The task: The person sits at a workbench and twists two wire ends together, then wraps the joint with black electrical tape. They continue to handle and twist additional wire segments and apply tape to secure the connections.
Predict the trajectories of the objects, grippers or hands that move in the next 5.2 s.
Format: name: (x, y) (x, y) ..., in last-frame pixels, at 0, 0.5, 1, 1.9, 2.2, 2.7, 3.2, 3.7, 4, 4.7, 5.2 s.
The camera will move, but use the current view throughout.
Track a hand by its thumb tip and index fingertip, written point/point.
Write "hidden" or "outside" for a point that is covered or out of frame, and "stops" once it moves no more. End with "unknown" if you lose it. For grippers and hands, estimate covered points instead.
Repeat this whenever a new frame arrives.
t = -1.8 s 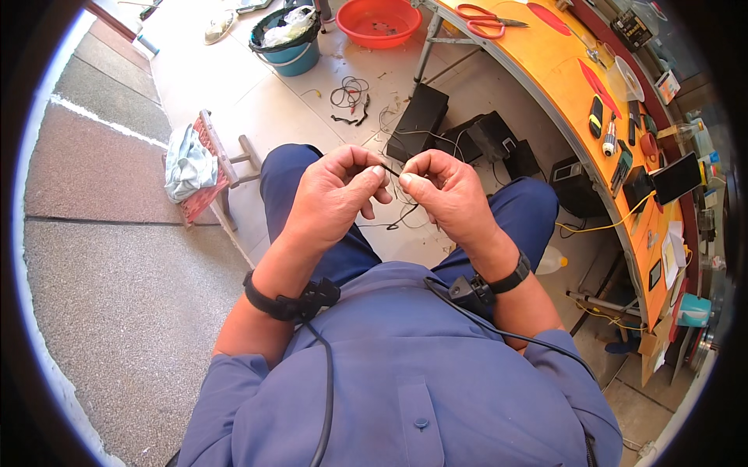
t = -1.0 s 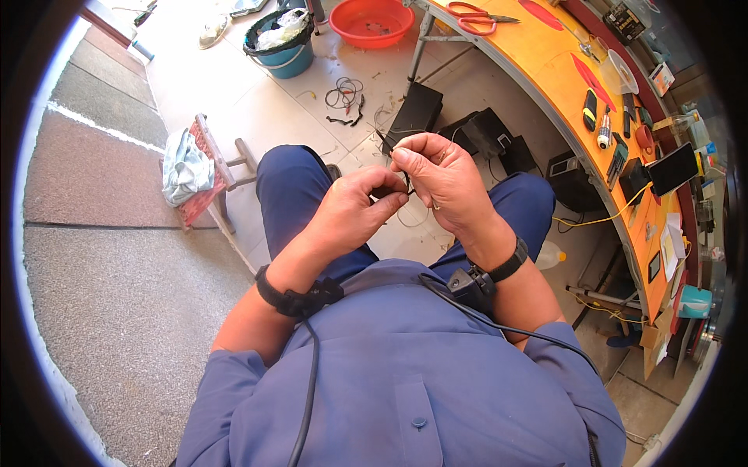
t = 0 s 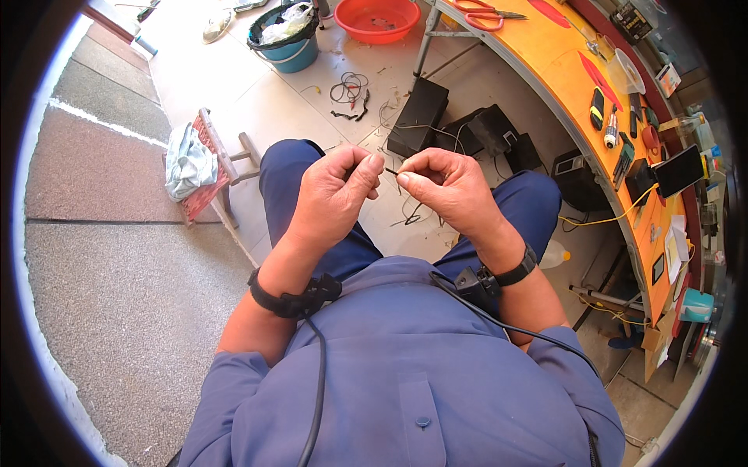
thin dark cable with split wire ends: (393, 172) (396, 175) (396, 178) (399, 177) (398, 172) (396, 177) (404, 173) (415, 139) (409, 129) (382, 131) (406, 142)
left hand: (379, 161)/(378, 171) (378, 167)/(379, 181) (384, 177)/(383, 182) (387, 181)/(381, 175) (391, 176)/(390, 173) (393, 177)/(391, 177) (399, 177)/(398, 175) (343, 157)/(344, 153) (250, 152)/(249, 145) (113, 185)/(116, 184) (93, 172)/(96, 172)
right hand: (401, 179)/(398, 176) (405, 181)/(402, 178) (404, 181)/(404, 181) (408, 177)/(405, 177) (408, 176)/(406, 174) (401, 181)/(401, 177) (412, 164)/(411, 164) (467, 128)/(461, 130) (499, 132)/(496, 135) (549, 137)/(546, 139) (558, 121)/(555, 125)

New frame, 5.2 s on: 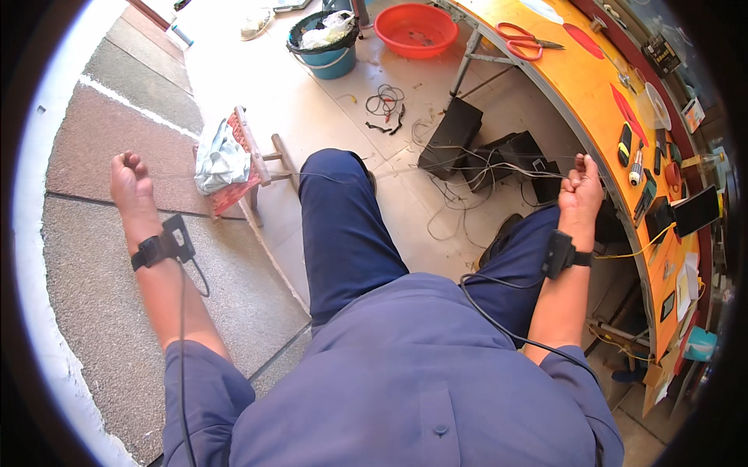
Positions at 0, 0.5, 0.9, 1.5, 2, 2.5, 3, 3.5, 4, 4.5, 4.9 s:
thin dark cable with split wire ends: (444, 167) (535, 180) (462, 151) (450, 170) (442, 177) (447, 173) (452, 183) (451, 187) (453, 189) (452, 193) (449, 198)
left hand: (122, 156)/(125, 156) (102, 157)/(104, 160) (251, 116)/(256, 107) (446, 175)/(447, 170) (437, 173)/(438, 171) (435, 175)/(438, 168) (445, 186)/(448, 181) (446, 190)/(448, 188) (446, 190)/(449, 191) (443, 189)/(450, 204) (443, 199)/(442, 206)
right hand: (586, 155)/(583, 158) (595, 166)/(591, 168) (474, 129)/(471, 125) (436, 169)/(435, 158) (435, 181)/(436, 169) (463, 172)/(456, 171) (460, 184)/(454, 176) (458, 190)/(453, 182) (460, 190)/(457, 190) (460, 196)/(455, 195) (458, 201)/(456, 196)

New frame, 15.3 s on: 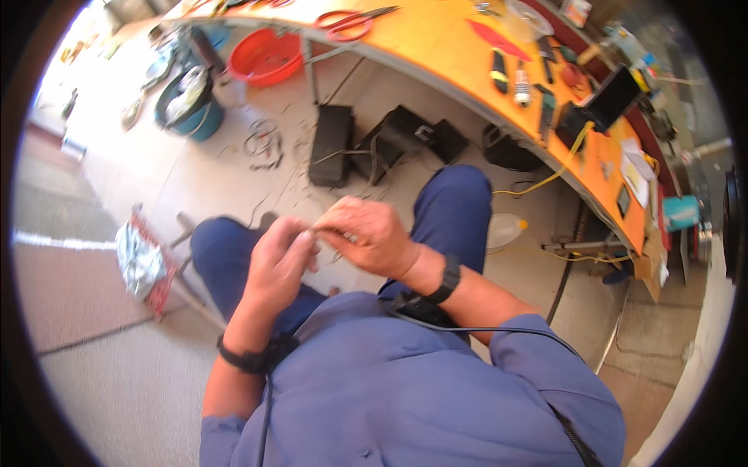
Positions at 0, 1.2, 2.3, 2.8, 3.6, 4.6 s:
thin dark cable with split wire ends: (312, 230) (320, 242) (337, 220) (307, 187) (314, 149) (336, 134)
left hand: (308, 234)/(313, 237) (315, 245)/(312, 242) (300, 240)/(297, 227) (191, 212)/(194, 205) (208, 150)/(210, 142) (330, 140)/(329, 140)
right hand: (324, 235)/(324, 227) (327, 247)/(326, 240) (345, 215)/(343, 217) (350, 187)/(340, 182) (351, 158)/(344, 163) (341, 130)/(340, 133)

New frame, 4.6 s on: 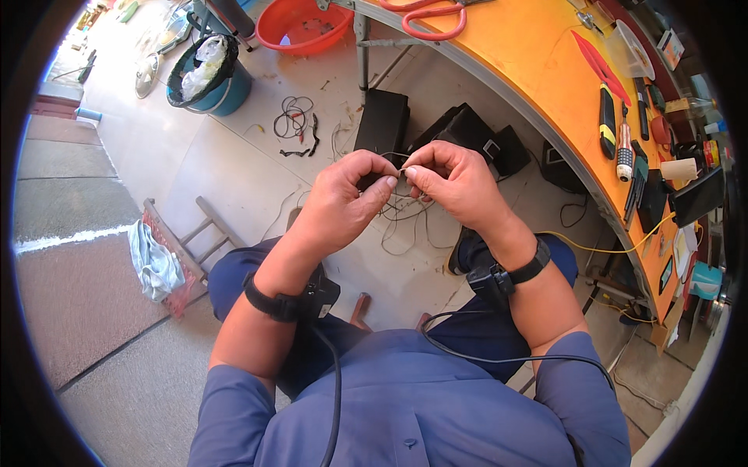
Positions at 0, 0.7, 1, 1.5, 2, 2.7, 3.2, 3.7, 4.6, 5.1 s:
right hand: (409, 169)/(405, 170) (409, 176)/(403, 176) (405, 178)/(401, 178) (404, 186)/(398, 181) (398, 187)/(393, 181) (405, 182)/(396, 180) (407, 174)/(399, 175) (408, 170)/(398, 165) (405, 175)/(398, 168) (411, 166)/(402, 167)

